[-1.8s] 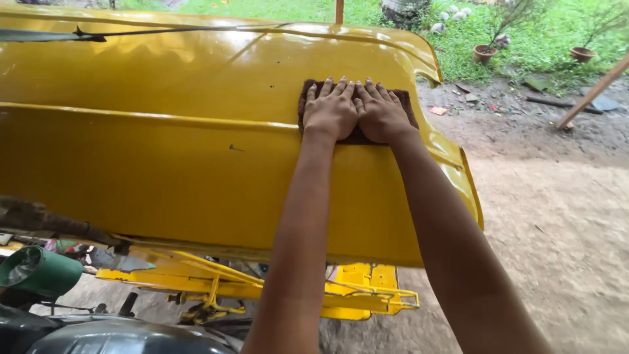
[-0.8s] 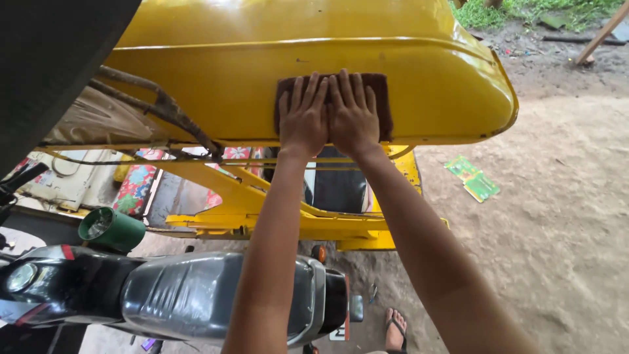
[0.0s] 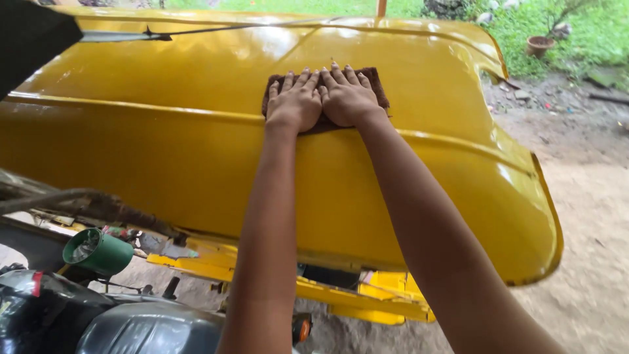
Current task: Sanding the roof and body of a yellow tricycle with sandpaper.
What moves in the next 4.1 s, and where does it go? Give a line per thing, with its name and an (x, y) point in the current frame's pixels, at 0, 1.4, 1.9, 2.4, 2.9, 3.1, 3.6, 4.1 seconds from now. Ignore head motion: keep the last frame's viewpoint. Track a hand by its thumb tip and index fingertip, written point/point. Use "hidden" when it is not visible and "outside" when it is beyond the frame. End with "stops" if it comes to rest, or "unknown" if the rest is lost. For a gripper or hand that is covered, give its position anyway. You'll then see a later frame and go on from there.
brown rectangular sanding pad: (324, 100) (345, 174) (354, 108) (365, 138) (402, 207) (409, 191) (421, 107) (397, 145)
left hand: (316, 90)/(315, 70) (342, 172)/(339, 142) (348, 100)/(347, 79) (362, 132)/(362, 109) (405, 207)/(407, 176) (407, 190)/(411, 161) (429, 100)/(427, 79) (398, 137)/(394, 115)
right hand: (321, 88)/(325, 68) (343, 171)/(347, 140) (352, 97)/(356, 78) (368, 128)/(372, 107) (405, 201)/(416, 170) (411, 181)/(421, 153) (432, 97)/(433, 79) (400, 134)/(404, 112)

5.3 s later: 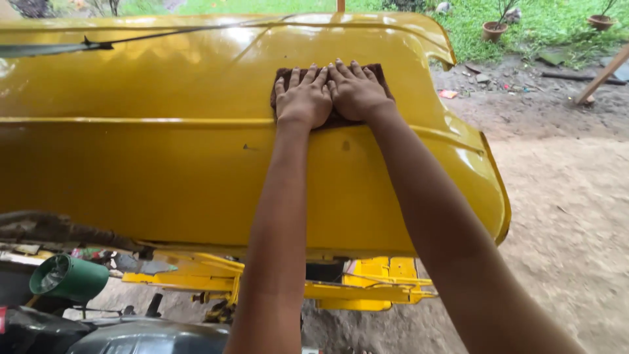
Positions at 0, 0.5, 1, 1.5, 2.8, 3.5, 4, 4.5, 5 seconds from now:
brown rectangular sanding pad: (332, 96) (323, 138) (328, 187) (358, 85) (372, 114) (315, 69) (383, 74) (408, 85) (333, 71)
left hand: (327, 83)/(324, 65) (314, 133)/(312, 107) (320, 183)/(320, 150) (354, 77)/(348, 58) (374, 108)/(352, 87) (316, 70)/(287, 56) (389, 74)/(359, 60) (417, 75)/(389, 66) (341, 56)/(312, 51)
right hand: (328, 84)/(332, 65) (319, 130)/(324, 102) (323, 182)/(331, 146) (356, 75)/(356, 54) (371, 103)/(354, 81) (312, 61)/(289, 46) (385, 70)/(357, 55) (406, 79)/(383, 65) (331, 60)/(305, 56)

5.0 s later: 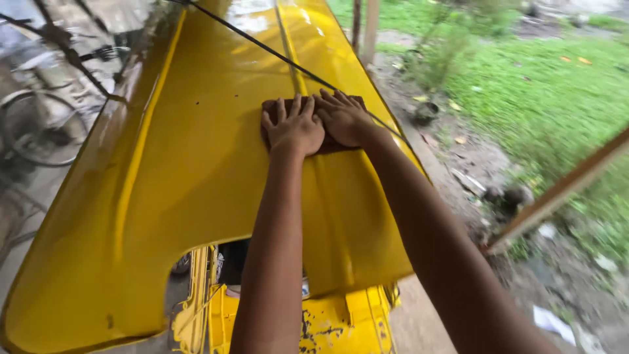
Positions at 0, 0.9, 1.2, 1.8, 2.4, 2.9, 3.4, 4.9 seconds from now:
brown rectangular sanding pad: (316, 125) (342, 134) (335, 116) (293, 102) (276, 82) (250, 60) (263, 61) (246, 56)
left hand: (317, 117)/(311, 95) (338, 129)/(321, 114) (324, 111)/(314, 91) (294, 95)/(275, 81) (277, 79)/(255, 68) (251, 54)/(233, 50) (265, 58)/(246, 56) (248, 50)/(231, 52)
right hand: (318, 115)/(315, 96) (340, 124)/(328, 109) (332, 108)/(329, 83) (289, 95)/(275, 82) (270, 77)/(255, 71) (246, 52)/(233, 47) (262, 58)/(246, 50) (244, 47)/(226, 48)

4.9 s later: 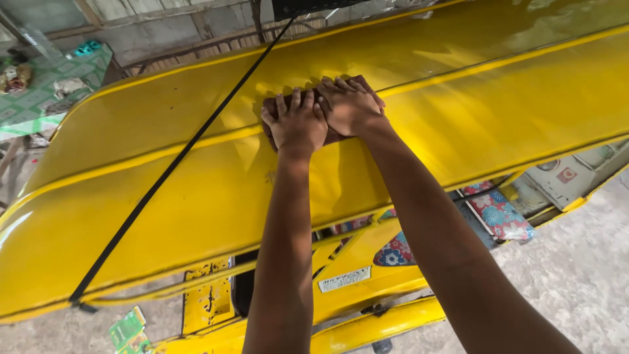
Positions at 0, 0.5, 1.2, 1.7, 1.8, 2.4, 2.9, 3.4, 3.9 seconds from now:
brown rectangular sanding pad: (323, 113) (334, 156) (333, 115) (336, 114) (339, 118) (353, 163) (364, 118) (373, 117) (419, 165)
left hand: (316, 108)/(310, 91) (334, 155)/(326, 128) (326, 111)/(320, 91) (330, 109)/(324, 93) (332, 113)/(326, 97) (353, 158)/(346, 132) (359, 112)/(353, 93) (370, 112)/(361, 94) (418, 163)/(410, 135)
right hand: (321, 102)/(321, 84) (336, 151)/(336, 123) (329, 106)/(330, 87) (333, 105)/(333, 87) (335, 110)/(334, 90) (353, 157)/(354, 127) (359, 107)/(361, 88) (370, 112)/(369, 91) (420, 161)/(421, 132)

